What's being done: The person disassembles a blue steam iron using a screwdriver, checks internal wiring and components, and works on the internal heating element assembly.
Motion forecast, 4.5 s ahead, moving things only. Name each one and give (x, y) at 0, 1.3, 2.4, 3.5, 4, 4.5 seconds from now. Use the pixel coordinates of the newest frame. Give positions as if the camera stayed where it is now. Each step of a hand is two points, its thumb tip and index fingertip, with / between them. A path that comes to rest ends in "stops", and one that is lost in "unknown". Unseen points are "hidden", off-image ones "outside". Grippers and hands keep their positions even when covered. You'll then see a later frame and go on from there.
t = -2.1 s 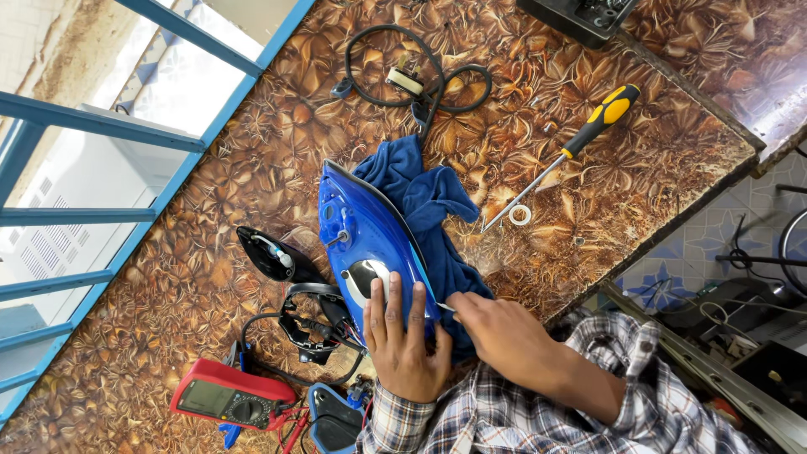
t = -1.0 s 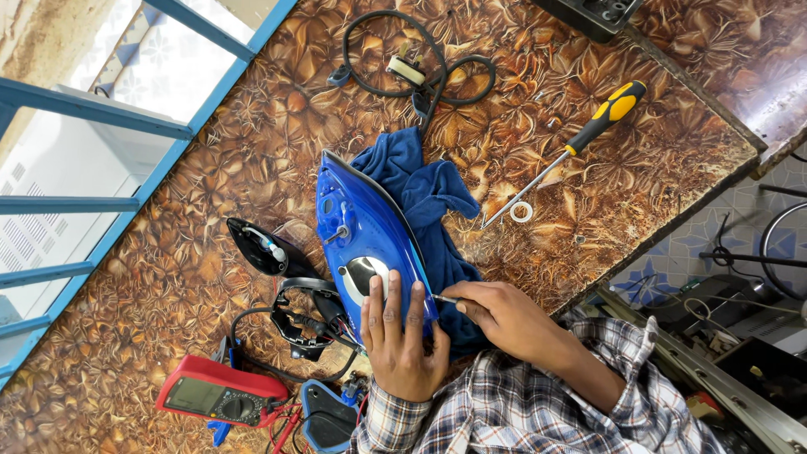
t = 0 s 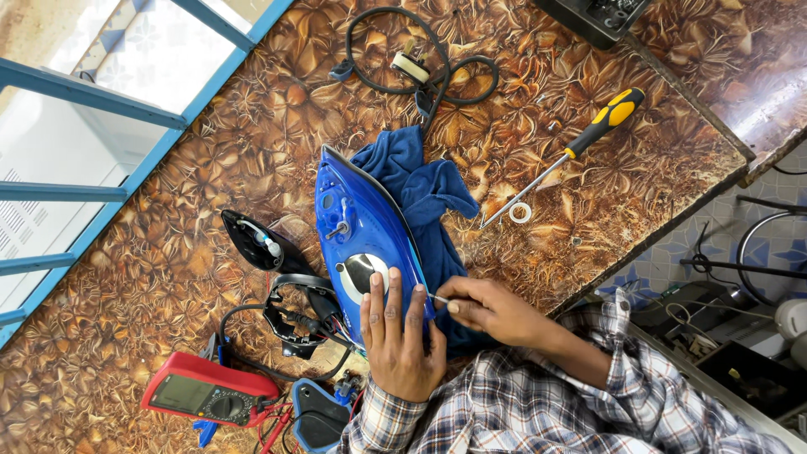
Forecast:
blue steam iron body: (371, 243) (327, 272) (324, 273) (341, 267) stops
small thin screwdriver: (441, 299) (418, 333) (406, 331) hidden (428, 312) (425, 318)
left hand: (429, 321)/(421, 287) (389, 357)/(358, 334) (392, 358)/(343, 326) (405, 340)/(381, 309) (407, 341)/(381, 313) (403, 345)/(370, 321)
right hand: (445, 307)/(437, 309) (423, 345)/(419, 331) (445, 354)/(428, 352) (438, 331)/(430, 326) (430, 319)/(438, 316) (431, 326)/(431, 322)

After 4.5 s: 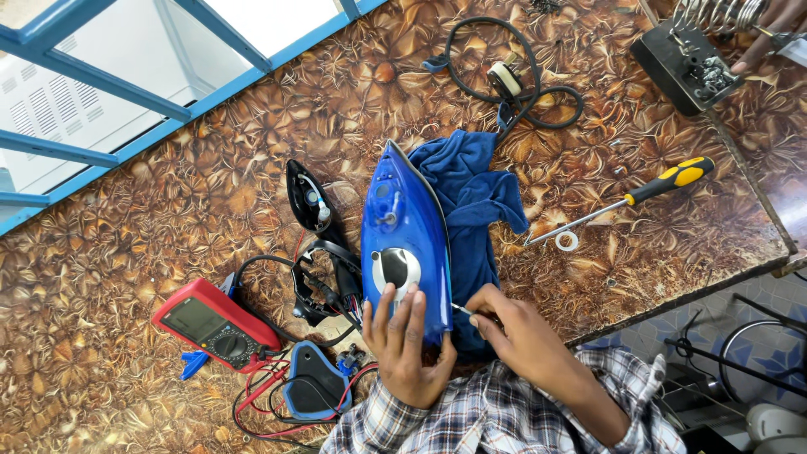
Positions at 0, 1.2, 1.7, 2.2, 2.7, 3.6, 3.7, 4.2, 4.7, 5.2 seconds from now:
blue steam iron body: (406, 242) (385, 281) (377, 309) (350, 301) (334, 315) (360, 299) (363, 295) (360, 291) stops
small thin screwdriver: (464, 310) (426, 348) (434, 358) (439, 267) (418, 273) (476, 273) (461, 262) (463, 290) (414, 353) (416, 355)
left hand: (442, 329)/(422, 296) (398, 369)/(371, 327) (379, 389)/(366, 345) (363, 399)/(349, 354) (354, 395)/(337, 354) (394, 374)/(366, 349) (400, 371)/(371, 347) (391, 367)/(366, 340) stops
right hand: (470, 320)/(468, 316) (470, 363)/(434, 342) (460, 362)/(465, 358) (429, 357)/(430, 350) (419, 348)/(424, 346) (452, 355)/(459, 345) (452, 347)/(456, 338) (433, 360)/(446, 347) (431, 362)/(418, 342) (433, 362)/(420, 344)

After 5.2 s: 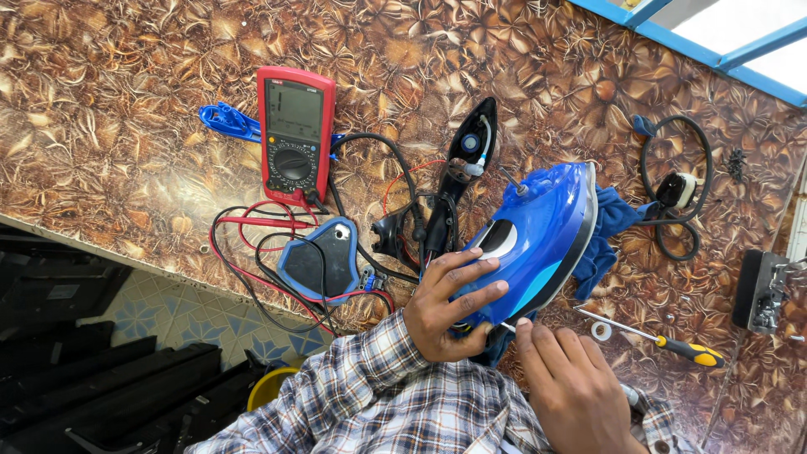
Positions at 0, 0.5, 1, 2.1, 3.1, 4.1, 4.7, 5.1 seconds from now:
blue steam iron body: (535, 243) (537, 245) (546, 245) (565, 243) (572, 237) (575, 240) (568, 236) (565, 237)
small thin screwdriver: (509, 328) (508, 326) (508, 325) (505, 322) hidden (587, 267) (552, 277) (552, 273)
left hand: (490, 320)/(504, 288) (489, 320)/(507, 287) (490, 321)/(514, 283) (531, 351)/(534, 273) (521, 317)/(532, 263) (525, 314)/(533, 248) (519, 312)/(527, 245) (535, 323)/(528, 234)
right hand: (525, 346)/(523, 323) (525, 341)/(519, 321) (527, 339)/(517, 321) (519, 337)/(514, 321) (534, 347)/(521, 312) (599, 288)/(596, 275) (570, 300)/(567, 279) (572, 302)/(563, 278)

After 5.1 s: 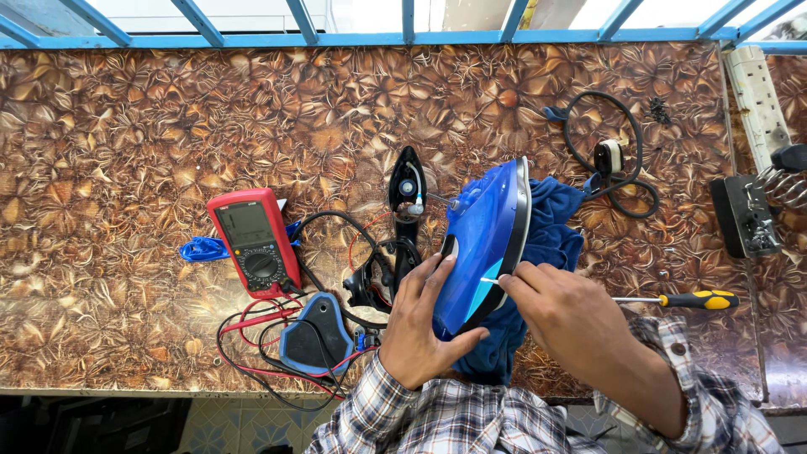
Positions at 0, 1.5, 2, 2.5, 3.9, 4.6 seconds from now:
blue steam iron body: (483, 247) (496, 248) (495, 248) (497, 279) (493, 269) (484, 270)
small thin screwdriver: (492, 281) (510, 282) (525, 267) (521, 299) (599, 324) (507, 292)
left hand: (487, 333)/(452, 257) (484, 329)/(469, 261) (481, 326)/(467, 258) (471, 354)/(465, 282) (465, 352)/(458, 279) (459, 353)/(450, 278)
right hand: (517, 301)/(503, 282) (544, 314)/(517, 286) (556, 289)/(533, 266) (559, 317)/(528, 290) (526, 312)/(542, 315) (543, 322)/(521, 289)

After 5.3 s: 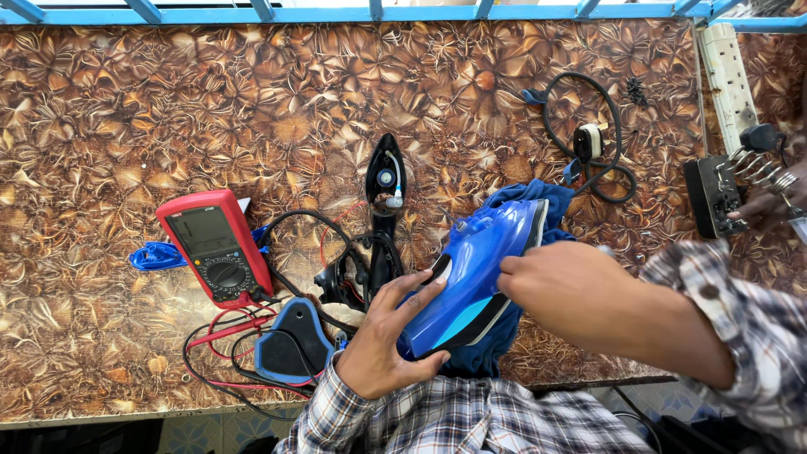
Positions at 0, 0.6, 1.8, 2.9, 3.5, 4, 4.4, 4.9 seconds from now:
blue steam iron body: (477, 277) (472, 286) (467, 274) (459, 281) (456, 283) (454, 282) stops
small thin screwdriver: (525, 263) (554, 238) (582, 371) (605, 286) (570, 302) (566, 300) (573, 304) (572, 303)
left hand: (446, 355)/(442, 281) (450, 361)/(449, 286) (526, 388)/(488, 304) (541, 322)/(560, 259) (539, 307)/(565, 265) (539, 293)/(563, 257) stops
right hand: (531, 299)/(523, 301) (509, 301)/(512, 307) (558, 369)/(578, 329) (591, 290)/(571, 257) (618, 366)/(582, 298) (625, 354)/(579, 299) (630, 341)/(584, 301) (637, 362)/(588, 300)

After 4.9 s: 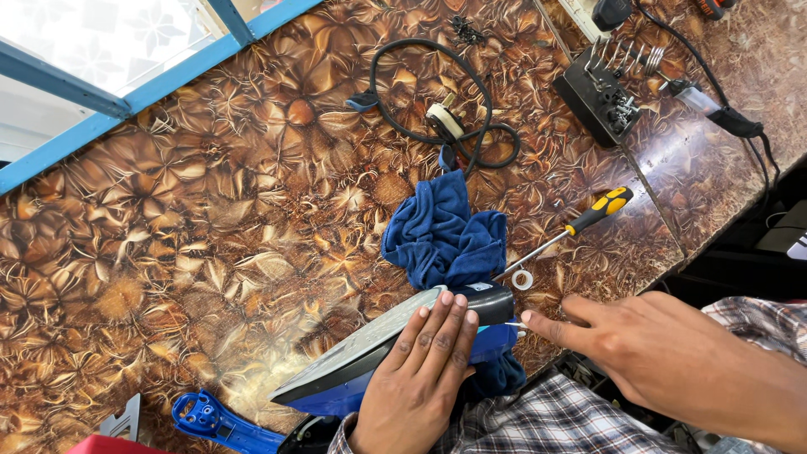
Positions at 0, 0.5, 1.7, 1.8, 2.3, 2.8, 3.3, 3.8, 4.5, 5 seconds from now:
blue steam iron body: (393, 353) (393, 350) (387, 295) (387, 295) (387, 295) (387, 295) (387, 295) (387, 295) (395, 285) (388, 291)
small thin screwdriver: (516, 324) (516, 322) (560, 373) (531, 371) (515, 383) (524, 372) (500, 435) (592, 399) (599, 244) (511, 336)
black iron handle assembly: (310, 436) (310, 436) (310, 436) (310, 436) (439, 414) outside (537, 283) (514, 259) outside outside
black power cord with plug: (441, 108) (441, 108) (441, 108) (441, 108) (441, 108) (441, 108) (441, 108) (465, 141) (501, 139) (511, 163)
blue plastic handle cover: (224, 425) (224, 425) (224, 425) (224, 425) (224, 425) outside (354, 441) (440, 446) (453, 391) (456, 405)
left hand: (476, 367)/(477, 316) (476, 367)/(478, 315) (451, 396)/(450, 368) outside/(430, 405) (413, 453)/(408, 416) (465, 401)/(474, 361) (504, 208)/(484, 209) (441, 189)/(441, 207) (421, 346)/(397, 255) (380, 369)/(378, 297)
right hand: (604, 357)/(528, 316) (600, 327)/(522, 311) (533, 366)/(522, 348) (510, 382)/(500, 367) (501, 397)/(487, 392) (499, 386)/(476, 378) outside/(436, 398) (573, 416)/(540, 408) (575, 261)/(594, 230) (494, 353)/(488, 314)

